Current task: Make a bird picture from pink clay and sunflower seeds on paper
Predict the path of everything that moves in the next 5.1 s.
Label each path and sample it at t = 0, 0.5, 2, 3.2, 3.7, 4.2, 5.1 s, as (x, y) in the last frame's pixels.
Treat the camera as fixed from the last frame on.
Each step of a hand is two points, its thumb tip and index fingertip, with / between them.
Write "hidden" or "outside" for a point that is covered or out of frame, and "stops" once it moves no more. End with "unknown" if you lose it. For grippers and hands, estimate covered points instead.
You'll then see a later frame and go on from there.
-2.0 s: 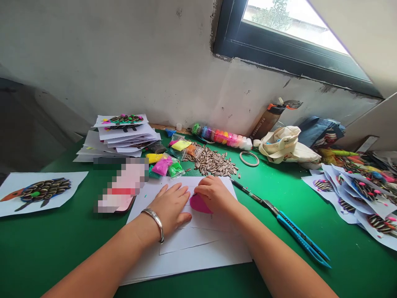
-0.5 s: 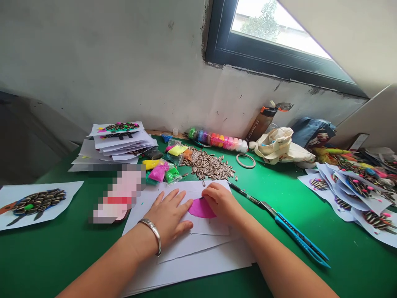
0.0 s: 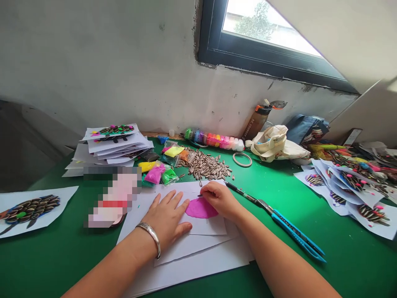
single sunflower seed: (200, 195) (200, 193) (199, 188) (212, 195) stops
left hand: (187, 224)/(189, 203) (192, 222)/(193, 199) (200, 220)/(199, 195) (199, 228)/(198, 201) (196, 228)/(198, 203) stops
right hand: (205, 194)/(200, 196) (205, 192)/(200, 192) (203, 186)/(198, 187) (216, 195)/(211, 197) (222, 217)/(209, 211) (215, 223)/(206, 215) (214, 220)/(207, 211)

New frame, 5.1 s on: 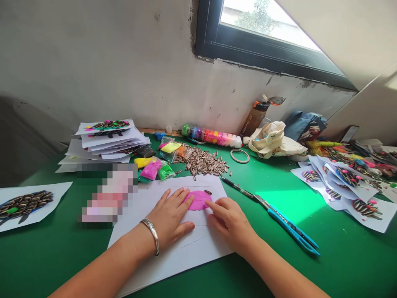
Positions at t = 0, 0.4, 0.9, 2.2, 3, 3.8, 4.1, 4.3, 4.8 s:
right hand: (210, 214)/(202, 206) (207, 213)/(201, 204) (206, 209)/(204, 200) (201, 220)/(195, 203) (202, 222)/(195, 209) (206, 219)/(199, 212) (207, 216)/(200, 210) (206, 221)/(199, 217) (202, 225)/(194, 216)

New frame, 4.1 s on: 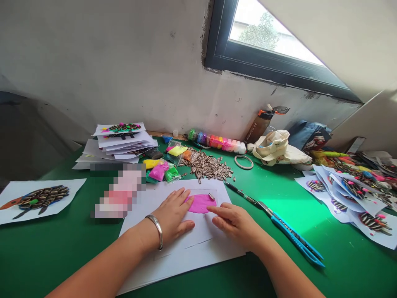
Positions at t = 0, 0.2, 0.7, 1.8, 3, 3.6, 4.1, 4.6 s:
left hand: (191, 222)/(194, 199) (192, 223)/(194, 199) (192, 224)/(194, 200) (184, 213)/(189, 197) (186, 216)/(187, 193) stops
right hand: (212, 219)/(204, 213) (211, 223)/(204, 219) (207, 227)/(199, 218) (197, 231)/(192, 214) (200, 233)/(193, 212) (182, 219)/(183, 202) (183, 217)/(184, 199) (186, 216)/(188, 200)

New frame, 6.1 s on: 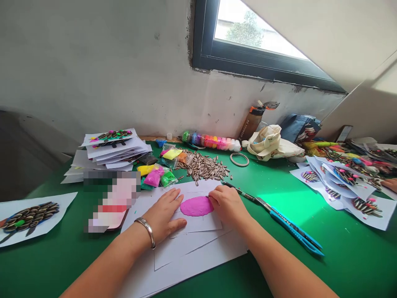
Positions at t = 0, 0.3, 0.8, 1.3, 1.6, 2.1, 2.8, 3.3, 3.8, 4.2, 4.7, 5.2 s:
small bag of orange clay: (181, 156) (181, 156) (181, 156) (181, 156) (181, 156) (181, 156) (181, 156) (181, 156) (181, 156) (181, 158) (186, 156) (179, 188)
single sunflower seed: (210, 193) (211, 191) (214, 184) (209, 189) (209, 189) (207, 192) hidden hidden (208, 194) (208, 194) (208, 194) hidden
left hand: (183, 219)/(184, 197) (183, 220)/(184, 196) (184, 212)/(184, 195) (177, 211)/(182, 212) (181, 215)/(183, 214) (175, 200)/(179, 193) (166, 183)/(169, 182) (167, 181)/(170, 181) (168, 182)/(172, 180) (166, 179)/(170, 180) (167, 177)/(172, 176) (186, 185)/(184, 176)
right hand: (213, 196)/(213, 204) (216, 191)/(213, 198) (218, 187)/(214, 188) (214, 190)/(210, 193) (213, 191)/(209, 193) (211, 192)/(208, 197) (207, 190)/(208, 199) (207, 190)/(208, 199) (201, 168)/(199, 174) (189, 156)/(191, 151) (193, 153)/(191, 153) (188, 180)/(188, 181)

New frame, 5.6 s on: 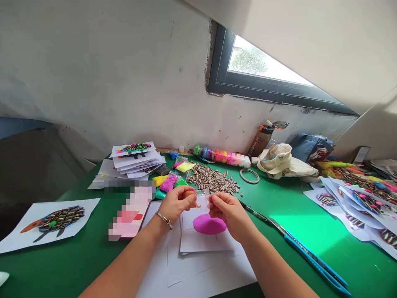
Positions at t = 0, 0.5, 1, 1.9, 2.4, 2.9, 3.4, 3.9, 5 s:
left hand: (199, 196)/(195, 191) (200, 198)/(196, 195) (200, 198)/(196, 194) (197, 196)/(198, 191) (206, 209)/(204, 193) (204, 203)/(200, 193) (200, 196)/(201, 194) stops
right hand: (212, 196)/(209, 202) (209, 201)/(208, 211) (205, 204)/(210, 211) (208, 203)/(212, 212) (214, 198)/(216, 207) (209, 201)/(214, 201) (209, 199)/(206, 207) (209, 201)/(208, 205) (203, 208)/(196, 204)

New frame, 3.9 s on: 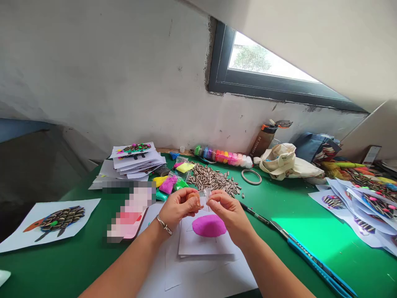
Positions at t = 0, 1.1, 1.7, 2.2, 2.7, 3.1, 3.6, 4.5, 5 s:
small bag of orange clay: (199, 199) (199, 201) (200, 203) (199, 202) (201, 203) (193, 199) (188, 189) (187, 188) (191, 192)
left hand: (200, 197)/(197, 193) (200, 196)/(198, 195) (203, 201)/(201, 197) (203, 200)/(200, 197) (204, 200)/(201, 198) (195, 190)/(193, 190) (194, 197)/(188, 183) (186, 195)/(186, 183) (195, 196)/(196, 193)
right hand: (209, 203)/(207, 207) (202, 210)/(196, 206) (203, 212)/(203, 213) (202, 210)/(203, 212) (207, 212)/(209, 207) (225, 189)/(221, 197) (220, 195)/(217, 193) (215, 197)/(216, 205) (214, 197)/(214, 208)

